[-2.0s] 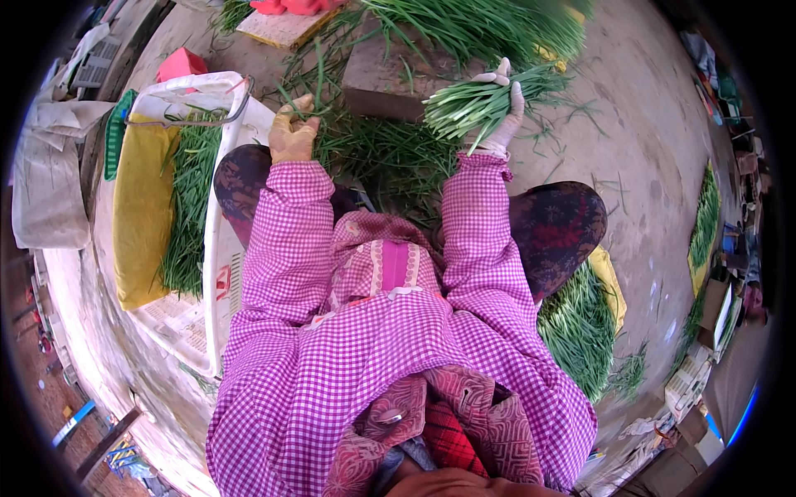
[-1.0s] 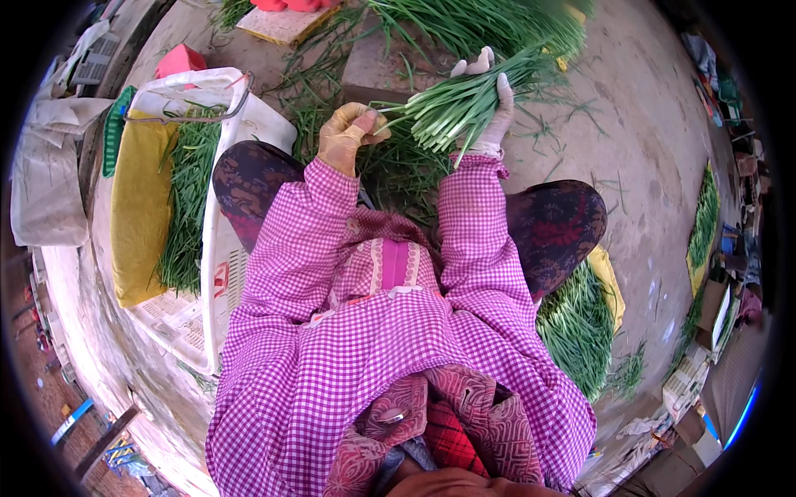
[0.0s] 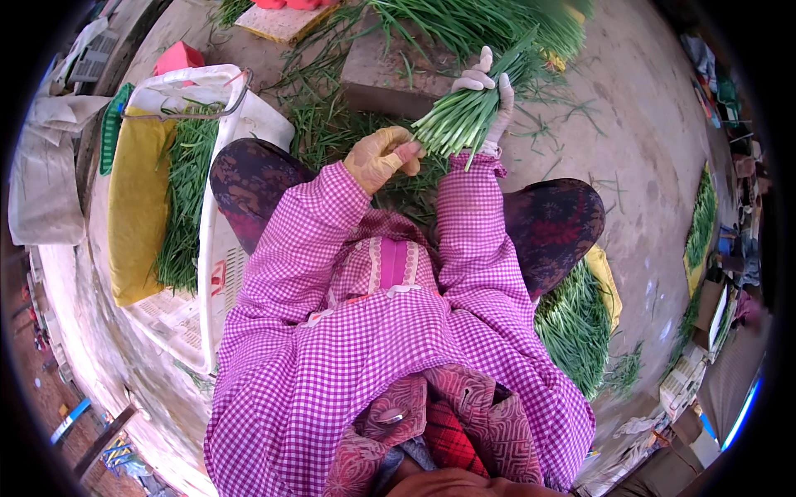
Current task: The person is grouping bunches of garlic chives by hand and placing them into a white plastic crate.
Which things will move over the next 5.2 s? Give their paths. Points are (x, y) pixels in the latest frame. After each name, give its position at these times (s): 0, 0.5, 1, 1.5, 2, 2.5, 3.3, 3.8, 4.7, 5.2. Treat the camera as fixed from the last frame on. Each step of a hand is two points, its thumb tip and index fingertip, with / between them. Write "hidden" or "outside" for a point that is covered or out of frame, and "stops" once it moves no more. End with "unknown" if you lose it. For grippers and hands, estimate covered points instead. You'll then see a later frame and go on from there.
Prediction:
bunch of garlic chives: (479, 99) (498, 103) (476, 98) (504, 106) (484, 100) (475, 100) (529, 111) (430, 61) (349, 69) (375, 65)
left hand: (409, 141)/(412, 145) (315, 109)/(314, 123) (427, 149)/(424, 148) (314, 115)/(326, 123) (429, 143)/(445, 157) (423, 143)/(441, 152) (303, 120)/(318, 119) (383, 140)/(399, 120) (370, 127)/(380, 126) (394, 138)/(387, 134)
right hand: (509, 79)/(491, 51) (528, 87)/(514, 58) (502, 79)/(485, 54) (536, 94)/(526, 68) (515, 85)/(500, 60) (508, 81)/(494, 56) (561, 107)/(553, 78) (417, 74)/(398, 55) (429, 72)/(419, 79) (414, 75)/(413, 79)

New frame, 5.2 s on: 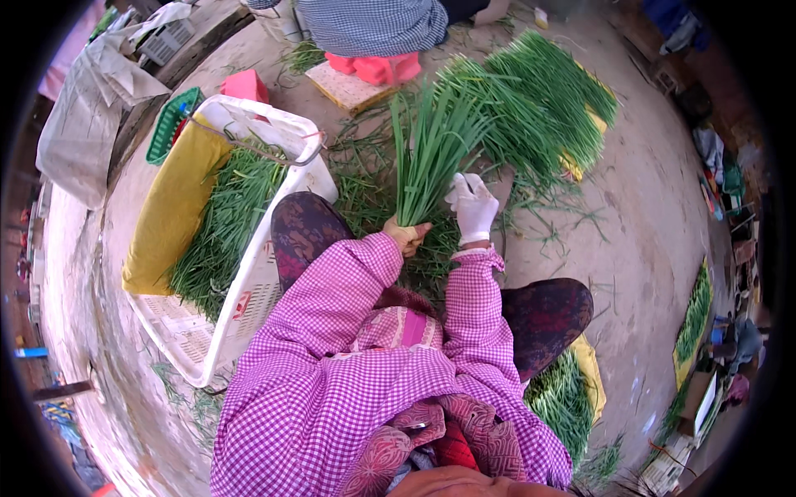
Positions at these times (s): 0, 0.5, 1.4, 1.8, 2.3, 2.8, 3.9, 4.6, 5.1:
bunch of garlic chives: (425, 159) (414, 150) (417, 160) (422, 162) (428, 164) (431, 166) (447, 162) (445, 174) (376, 151)
left hand: (429, 226)/(423, 221) (419, 206)/(422, 215) (411, 209)/(413, 216) (418, 218)/(410, 224) (416, 220)/(415, 220) (418, 224)/(418, 221) (398, 206)/(393, 170) (430, 216)/(442, 220) (404, 180)/(411, 174)
right hand: (457, 175)/(454, 178) (517, 179)/(512, 174) (472, 178)/(480, 174) (530, 178)/(531, 172) (499, 176)/(495, 176) (485, 172)/(482, 175) (429, 180)/(412, 170) (433, 195)/(422, 173) (423, 192)/(425, 182)

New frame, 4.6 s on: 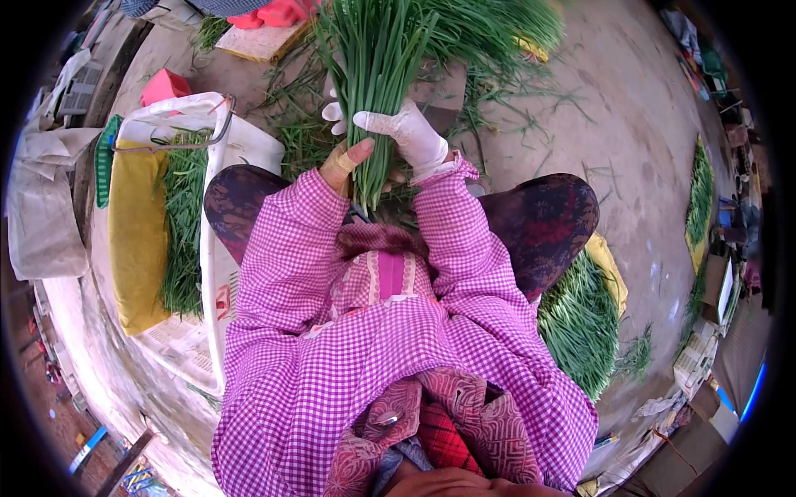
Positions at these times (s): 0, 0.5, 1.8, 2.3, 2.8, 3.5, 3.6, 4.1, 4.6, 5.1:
bunch of garlic chives: (373, 87) (293, 90) (299, 81) (333, 79) (327, 85) (339, 80) (336, 81) (321, 87) (331, 85) (367, 88)
left hand: (370, 141)/(391, 140) (334, 110)/(341, 100) (352, 116)/(350, 98) (361, 121)/(367, 122) (337, 114)/(365, 115) (355, 120)/(381, 129) (348, 120)/(378, 132) (336, 119)/(366, 104) (371, 140)/(376, 116) (384, 157)/(390, 145)
right hand: (361, 116)/(343, 95) (354, 116)/(355, 104) (362, 139)/(356, 136) (367, 105)/(362, 98) (363, 124)/(355, 118) (371, 97)/(374, 97) (375, 91)/(375, 93) (447, 69)/(437, 76) (437, 80)/(434, 74) (444, 76)/(436, 82)

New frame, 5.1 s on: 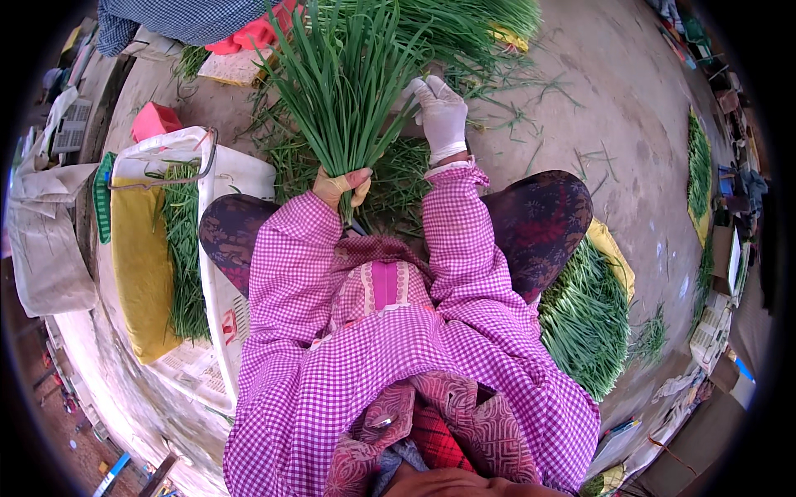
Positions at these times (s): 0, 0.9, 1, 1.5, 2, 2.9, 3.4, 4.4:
bunch of garlic chives: (342, 106) (336, 102) (336, 101) (341, 98) (354, 101) (328, 110) (284, 134) (308, 84)
left hand: (367, 172)/(372, 160) (365, 165)/(363, 161) (366, 165)/(363, 162) (367, 165)/(364, 162) (371, 172)/(368, 168) (349, 159)/(364, 139) (313, 144)/(320, 132) (221, 109)/(239, 84)
right hand: (417, 82)/(410, 90) (363, 107)/(365, 90) (364, 110)/(367, 89) (362, 112)/(370, 107) (464, 65)/(463, 58) (457, 71)/(451, 57) (535, 122)/(508, 115) (432, 82)/(422, 86)

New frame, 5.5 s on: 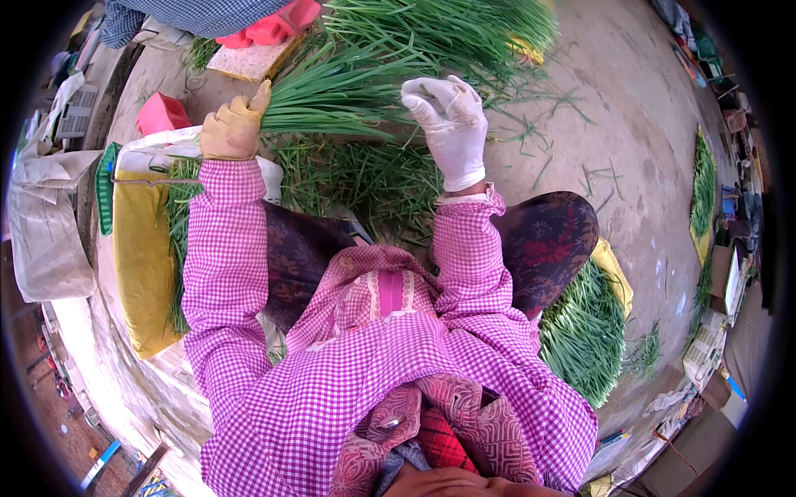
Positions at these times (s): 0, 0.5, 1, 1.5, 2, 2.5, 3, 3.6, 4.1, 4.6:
bunch of garlic chives: (327, 99) (338, 107) (332, 106) (329, 102) (328, 96) (328, 93) (334, 103) (340, 124) (344, 129) (346, 133)
left hand: (243, 108)/(267, 82) (260, 102)/(283, 83) (248, 109)/(274, 85) (244, 112)/(269, 83) (240, 117)/(263, 81) (246, 115)/(262, 78) (248, 114)/(269, 81) (251, 116)/(270, 87) (257, 110)/(274, 93) (264, 110)/(287, 93)
right hand: (405, 98)/(416, 87) (385, 107)/(381, 110) (387, 115)/(403, 104) (424, 94)/(435, 86) (478, 81)/(467, 78) (389, 116)/(410, 94) (415, 94)/(407, 105) (442, 97)/(449, 86) (471, 85)/(475, 73) (433, 99)/(425, 97)

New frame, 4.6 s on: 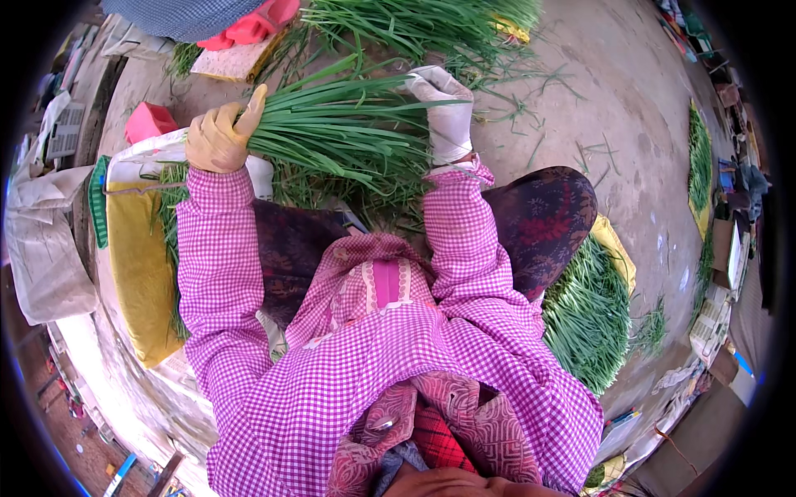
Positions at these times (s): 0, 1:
bunch of garlic chives: (328, 122) (320, 106)
left hand: (244, 106)/(265, 86) (228, 108)/(251, 83)
right hand: (415, 79)/(407, 78) (459, 64)/(459, 59)

